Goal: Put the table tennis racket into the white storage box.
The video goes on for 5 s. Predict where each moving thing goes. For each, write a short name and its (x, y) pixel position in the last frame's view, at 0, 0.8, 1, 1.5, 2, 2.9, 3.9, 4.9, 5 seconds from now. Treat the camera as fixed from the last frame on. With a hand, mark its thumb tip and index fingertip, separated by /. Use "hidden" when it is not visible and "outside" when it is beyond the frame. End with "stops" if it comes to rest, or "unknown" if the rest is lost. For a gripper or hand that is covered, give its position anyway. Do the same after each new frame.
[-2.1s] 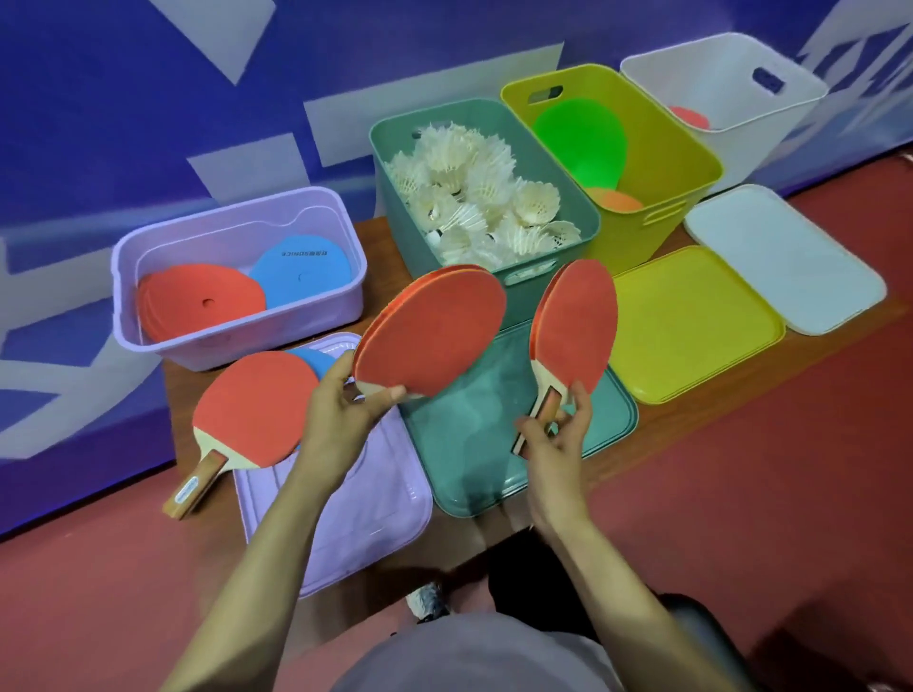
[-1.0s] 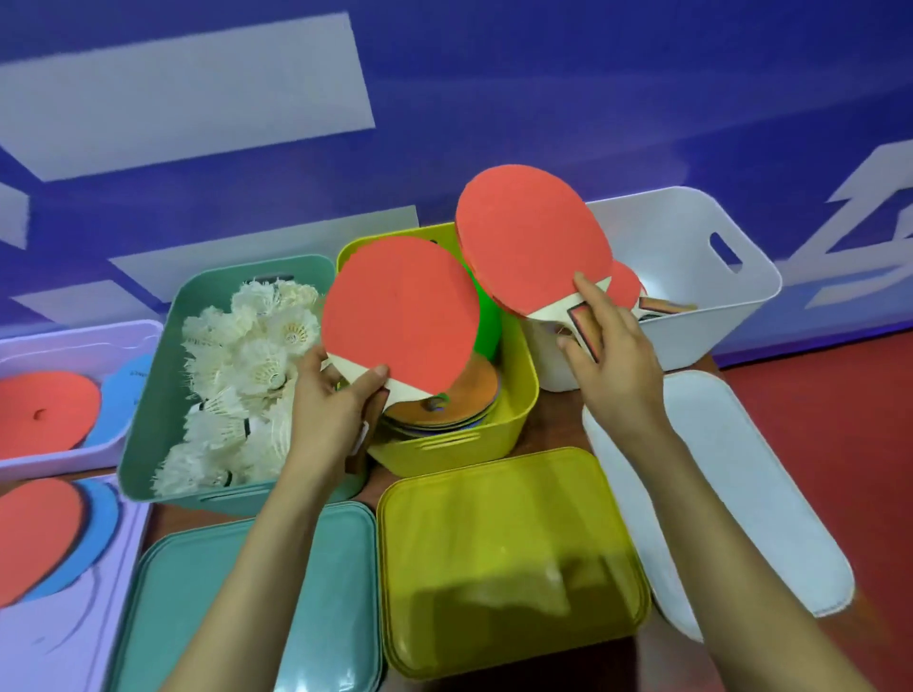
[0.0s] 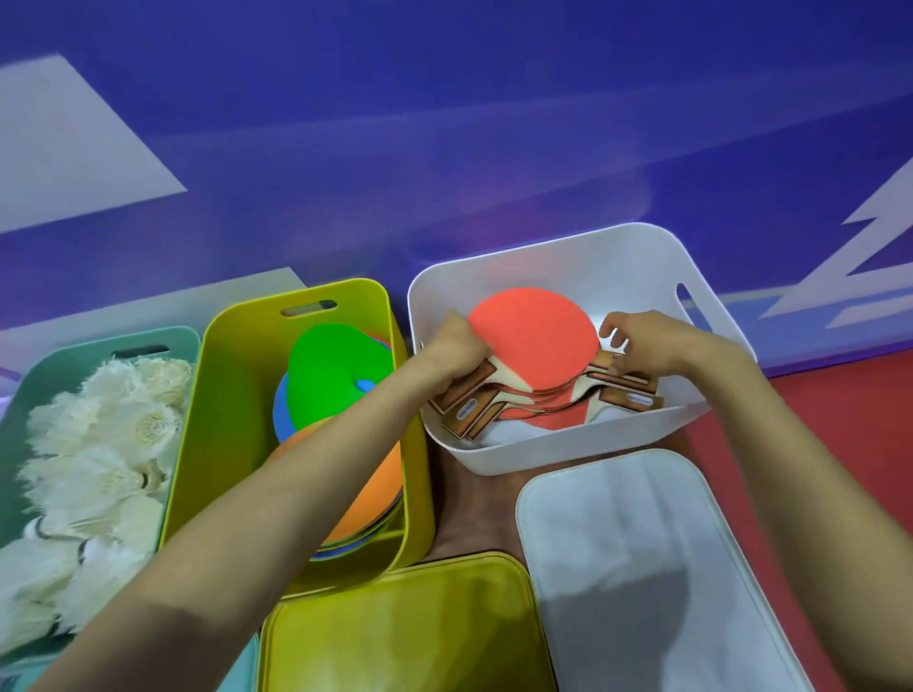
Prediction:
red table tennis racket: (528, 342) (541, 329) stops
red table tennis racket: outside outside outside outside outside outside (449, 364) (527, 321) (527, 333)
left hand: (492, 346)/(485, 339) (244, 473)/(240, 430) (52, 561)/(55, 517) outside outside outside (361, 458)/(337, 413) (523, 367)/(525, 371) (525, 368)/(524, 374)
right hand: (616, 364)/(602, 341) (304, 463)/(282, 404) (91, 564)/(64, 506) outside outside outside (443, 417)/(506, 365) (573, 331)/(556, 293) (581, 334)/(555, 299)

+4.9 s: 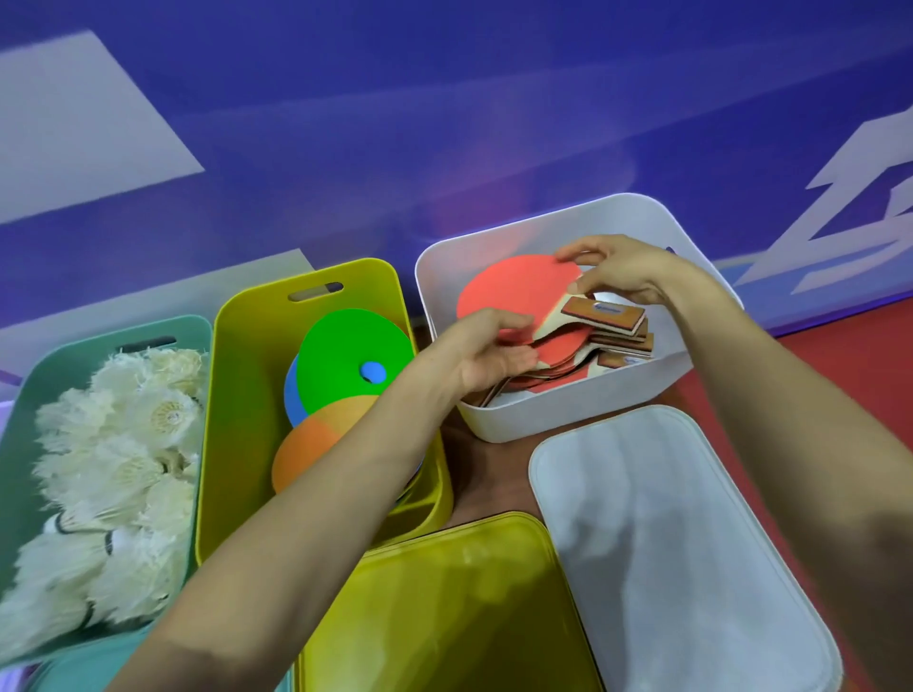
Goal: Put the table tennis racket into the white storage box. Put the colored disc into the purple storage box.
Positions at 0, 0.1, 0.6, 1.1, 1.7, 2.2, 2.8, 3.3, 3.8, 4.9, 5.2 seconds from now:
left hand: (535, 327)/(537, 331) (536, 329)/(535, 336) (509, 350)/(500, 332) (84, 546)/(87, 514) outside outside outside outside outside outside outside
right hand: (575, 296)/(556, 262) (582, 299)/(554, 269) (543, 317)/(526, 285) (167, 517)/(134, 471) outside outside/(2, 624) outside outside outside outside outside

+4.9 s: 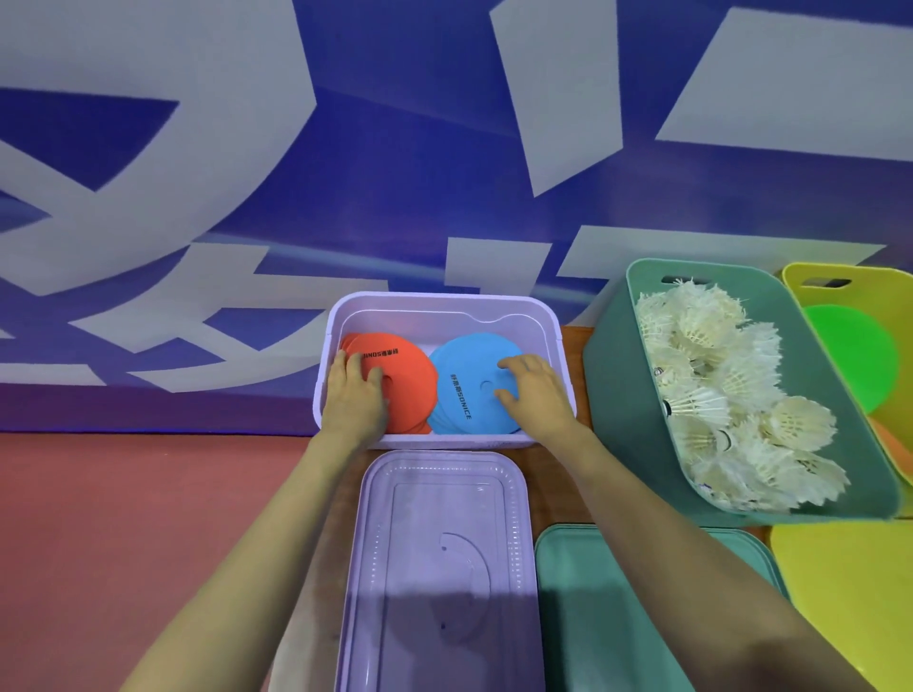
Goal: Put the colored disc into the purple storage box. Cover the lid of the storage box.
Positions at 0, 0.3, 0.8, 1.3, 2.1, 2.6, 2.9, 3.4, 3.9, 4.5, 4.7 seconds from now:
red flat disc: (395, 380) (402, 399) (402, 399) (402, 399) (402, 399) hidden hidden hidden hidden hidden hidden
purple box lid: (442, 578) (442, 578) (441, 603) (464, 619) (469, 374) (461, 356) (446, 354) (445, 367) (445, 367) (445, 370) (431, 363)
left hand: (380, 390)/(371, 365) (390, 439)/(393, 406) (354, 585)/(352, 561) (423, 571)/(439, 549) (468, 412)/(521, 386) (371, 370)/(352, 345) (349, 375)/(306, 355) (353, 378)/(317, 353) (402, 358)/(385, 325) (427, 358)/(408, 325) (490, 376)/(492, 329)
right hand: (500, 385)/(502, 358) (490, 435)/(480, 401) (508, 574)/(500, 524) (553, 493)/(558, 444) (620, 341)/(606, 345) (566, 319)/(561, 291) (530, 292)/(537, 299) (508, 328)/(564, 319) (489, 348)/(504, 314) (487, 357)/(500, 313) (547, 382)/(552, 334)

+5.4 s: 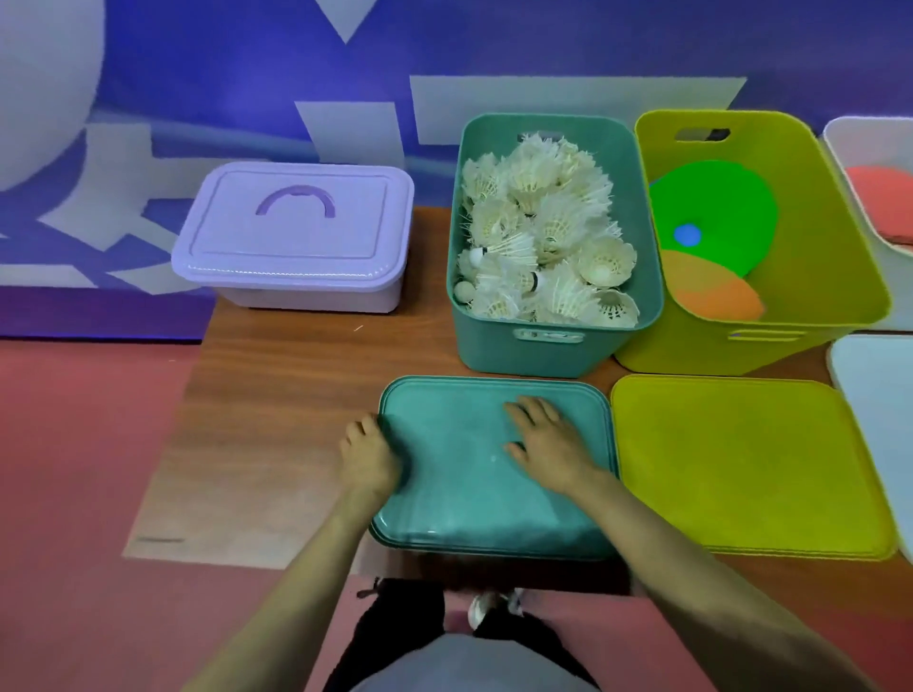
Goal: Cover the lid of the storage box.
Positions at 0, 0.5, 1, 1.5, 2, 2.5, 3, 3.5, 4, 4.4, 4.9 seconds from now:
teal box lid: (492, 465) (460, 456) (465, 355) (494, 246) (562, 220) (551, 235) (518, 239) (509, 232) (502, 236) (502, 230) (501, 237)
left hand: (378, 453)/(372, 427) (355, 381)/(360, 366) (330, 297)/(341, 305) (385, 283)/(391, 244) (490, 207)/(503, 173) (457, 195)/(456, 187) (406, 207)/(427, 207) (441, 198)/(425, 162) (417, 199)/(424, 168) (418, 198)/(428, 168) (418, 201)/(414, 173)
right hand: (508, 437)/(507, 396) (451, 427)/(447, 396) (455, 358)/(434, 323) (619, 177)/(627, 153) (632, 170)/(640, 150) (619, 187)/(643, 160) (582, 194)/(606, 172) (582, 181)/(601, 150) (570, 189)/(577, 173) (568, 181)/(580, 173) (564, 196)/(590, 168)

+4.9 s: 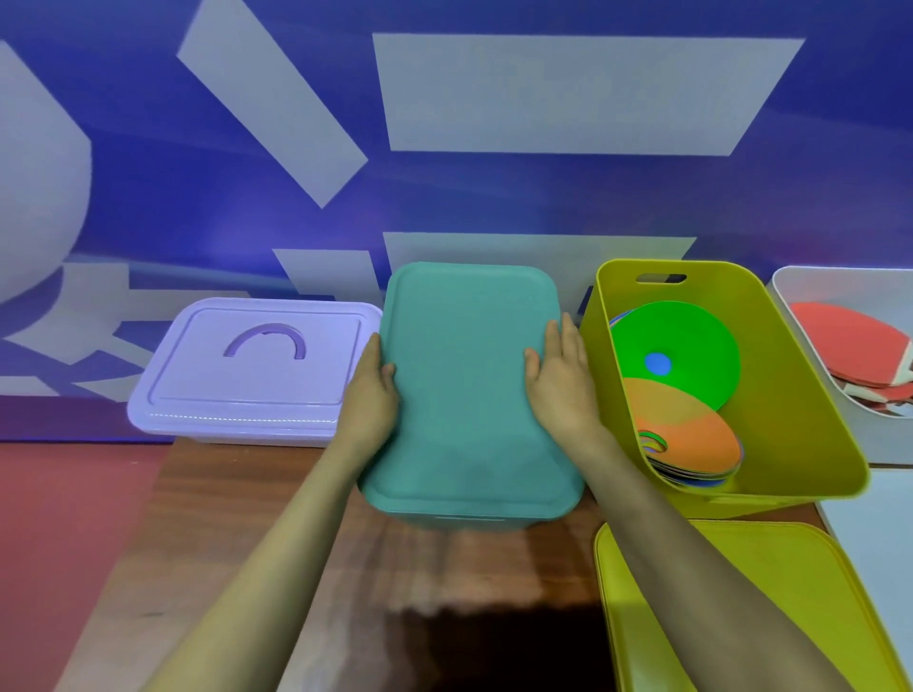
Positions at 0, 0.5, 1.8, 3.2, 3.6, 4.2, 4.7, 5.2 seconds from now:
teal box lid: (471, 388) (468, 375) stops
yellow box lid: (742, 609) (742, 609) (742, 609) (843, 587) (823, 480) (752, 382) (724, 380) (706, 377)
left hand: (386, 357)/(383, 326) (441, 393)/(425, 354) (767, 503)/(771, 474) (630, 542)/(648, 548) (708, 544)/(677, 512) (673, 375)/(632, 342) (647, 375)/(619, 347) (637, 369)/(615, 343)
right hand: (532, 347)/(557, 318) (493, 387)/(509, 345) outside outside/(882, 594) outside (831, 348)/(811, 358) (791, 357)/(781, 348) (786, 355)/(788, 339)

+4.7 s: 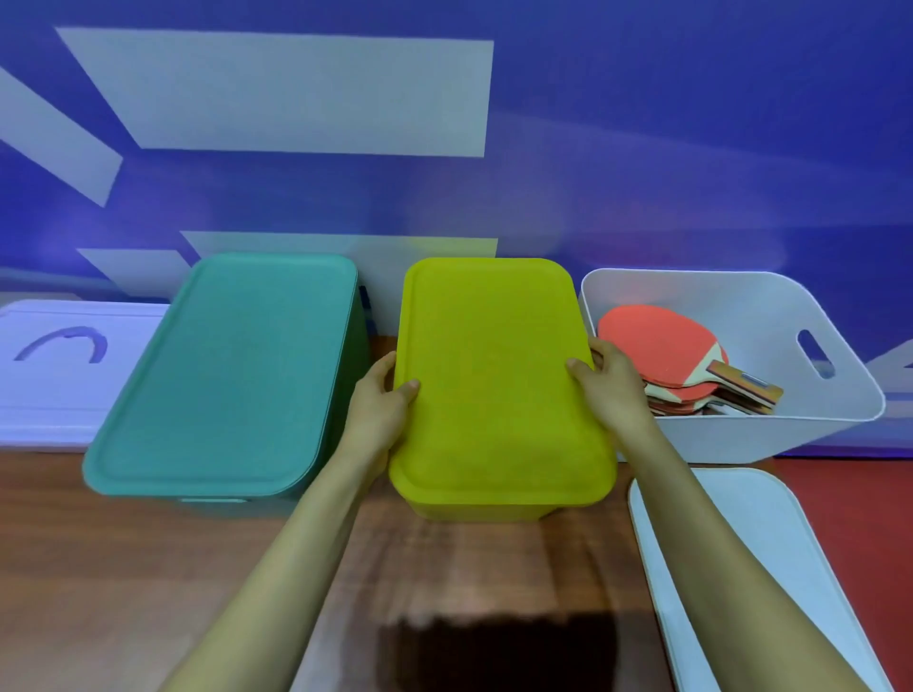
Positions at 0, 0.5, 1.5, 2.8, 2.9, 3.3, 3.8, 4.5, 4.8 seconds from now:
yellow box lid: (499, 381) (489, 378) (483, 393) (475, 403) (475, 407) (474, 409) (477, 395) (482, 384) (482, 384)
left hand: (414, 376)/(401, 349) (407, 370)/(399, 344) (394, 379)/(384, 349) (421, 280)/(406, 270) (420, 269)/(412, 273) (417, 265)/(401, 274) (466, 422)/(448, 386) (505, 381)/(502, 350) (699, 459)/(708, 423)
right hand: (557, 358)/(566, 348) (567, 356)/(580, 340) (567, 368)/(571, 339) (543, 276)/(551, 277) (539, 272)/(542, 284) (538, 273)/(539, 280) (491, 412)/(499, 379) (555, 387)/(553, 360) (796, 461)/(787, 424)

